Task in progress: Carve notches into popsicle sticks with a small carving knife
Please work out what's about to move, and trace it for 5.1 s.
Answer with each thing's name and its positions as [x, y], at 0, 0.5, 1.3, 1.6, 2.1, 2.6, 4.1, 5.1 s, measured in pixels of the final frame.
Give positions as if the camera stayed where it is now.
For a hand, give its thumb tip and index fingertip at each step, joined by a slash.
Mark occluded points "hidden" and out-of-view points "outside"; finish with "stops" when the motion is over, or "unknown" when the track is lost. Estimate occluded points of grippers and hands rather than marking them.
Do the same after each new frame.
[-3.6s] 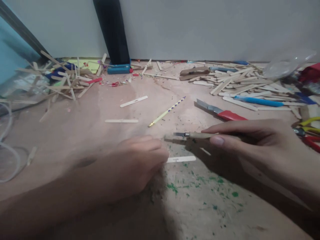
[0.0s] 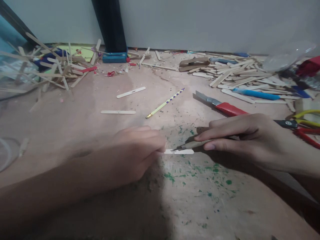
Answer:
small olive-handled carving knife: [206, 141] [207, 143] [209, 146] [209, 145] [223, 148] hidden [254, 137] [228, 149]
wooden popsicle stick: [175, 151] [175, 152] [176, 152] [175, 152] [174, 155] [184, 162] [185, 158] [187, 158]
left hand: [159, 147]/[152, 162] [157, 147]/[151, 163] [159, 146]/[151, 162] [157, 146]/[152, 162] [149, 145]/[152, 162] [165, 157]/[168, 167] [178, 213]/[193, 172] [180, 213]/[193, 172]

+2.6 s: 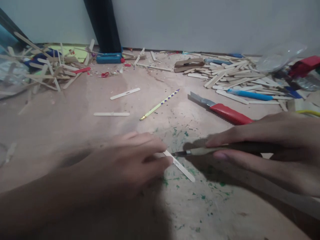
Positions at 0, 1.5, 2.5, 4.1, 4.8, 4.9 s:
small olive-handled carving knife: hidden [244, 141] [219, 153] hidden [216, 133] [214, 133]
left hand: [159, 160]/[162, 170] [172, 218]/[187, 175] [174, 218]/[188, 174] [173, 216]/[184, 176] [172, 205]/[187, 176] [172, 205]/[187, 176]

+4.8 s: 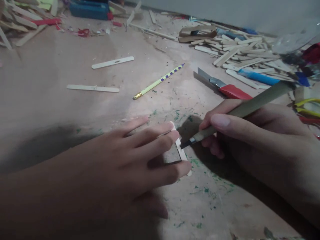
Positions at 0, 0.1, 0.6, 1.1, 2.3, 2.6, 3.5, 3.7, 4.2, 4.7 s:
small olive-handled carving knife: [236, 114] [238, 113] [242, 112] [253, 120] [234, 115] [244, 118] [261, 134] [260, 122] [262, 120] [268, 122]
left hand: [169, 203]/[187, 167] [169, 202]/[186, 168] [167, 206]/[186, 168] [167, 196]/[184, 167] [168, 196]/[183, 168] [167, 196]/[184, 166] [173, 193]/[186, 164] [168, 195]/[185, 165] [165, 193]/[183, 165] [165, 196]/[183, 164]
right hand: [225, 141]/[215, 128] [223, 123]/[211, 125] [201, 112]/[206, 137] [201, 147]/[203, 136] [200, 114]/[207, 146] [211, 128]/[206, 139] [199, 148]/[210, 150] [198, 124]/[213, 146] [240, 133]/[219, 129] [190, 120]/[205, 147]

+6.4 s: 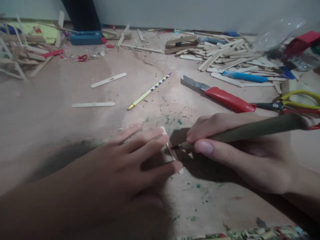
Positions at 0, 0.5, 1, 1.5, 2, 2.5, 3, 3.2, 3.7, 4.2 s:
small olive-handled carving knife: [234, 135] [239, 125] [241, 129] [233, 146] [223, 144] [220, 148] [217, 132] [217, 131] [217, 137] [209, 138]
wooden popsicle stick: [171, 150] [172, 150] [171, 160] [170, 163] [170, 163] [170, 165] [168, 158] [167, 157] stops
left hand: [161, 195]/[177, 164] [161, 192]/[176, 163] [143, 154]/[155, 158] [148, 159]/[154, 168] [145, 159]/[152, 171] [144, 160]/[151, 173] [144, 158]/[149, 171] [144, 156]/[145, 168] [145, 155]/[141, 169] [149, 152]/[147, 166]
right hand: [186, 147]/[188, 156] [190, 134]/[197, 138] [193, 135]/[195, 145] [180, 189]/[183, 155] [175, 160]/[182, 167] [171, 162]/[183, 172] [169, 147]/[180, 145] [178, 141]/[186, 150] [185, 157]/[181, 147] [168, 144]/[177, 152]

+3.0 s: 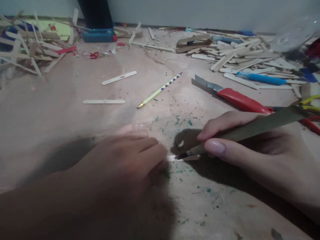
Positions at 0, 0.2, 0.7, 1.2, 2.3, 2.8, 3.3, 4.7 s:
small olive-handled carving knife: [240, 133] [240, 132] [236, 139] [228, 140] [226, 134] [225, 129] [223, 128] [225, 132]
left hand: [153, 157]/[157, 170] [153, 154]/[153, 167] [153, 153]/[149, 167] [158, 151]/[155, 164] [154, 149]/[148, 167] stops
right hand: [185, 146]/[194, 145] [195, 141]/[200, 150] [201, 158]/[192, 148] [184, 143]/[189, 152] [202, 166]/[190, 143] [189, 140]/[188, 146] [181, 142]/[189, 149] [195, 138]/[188, 149]

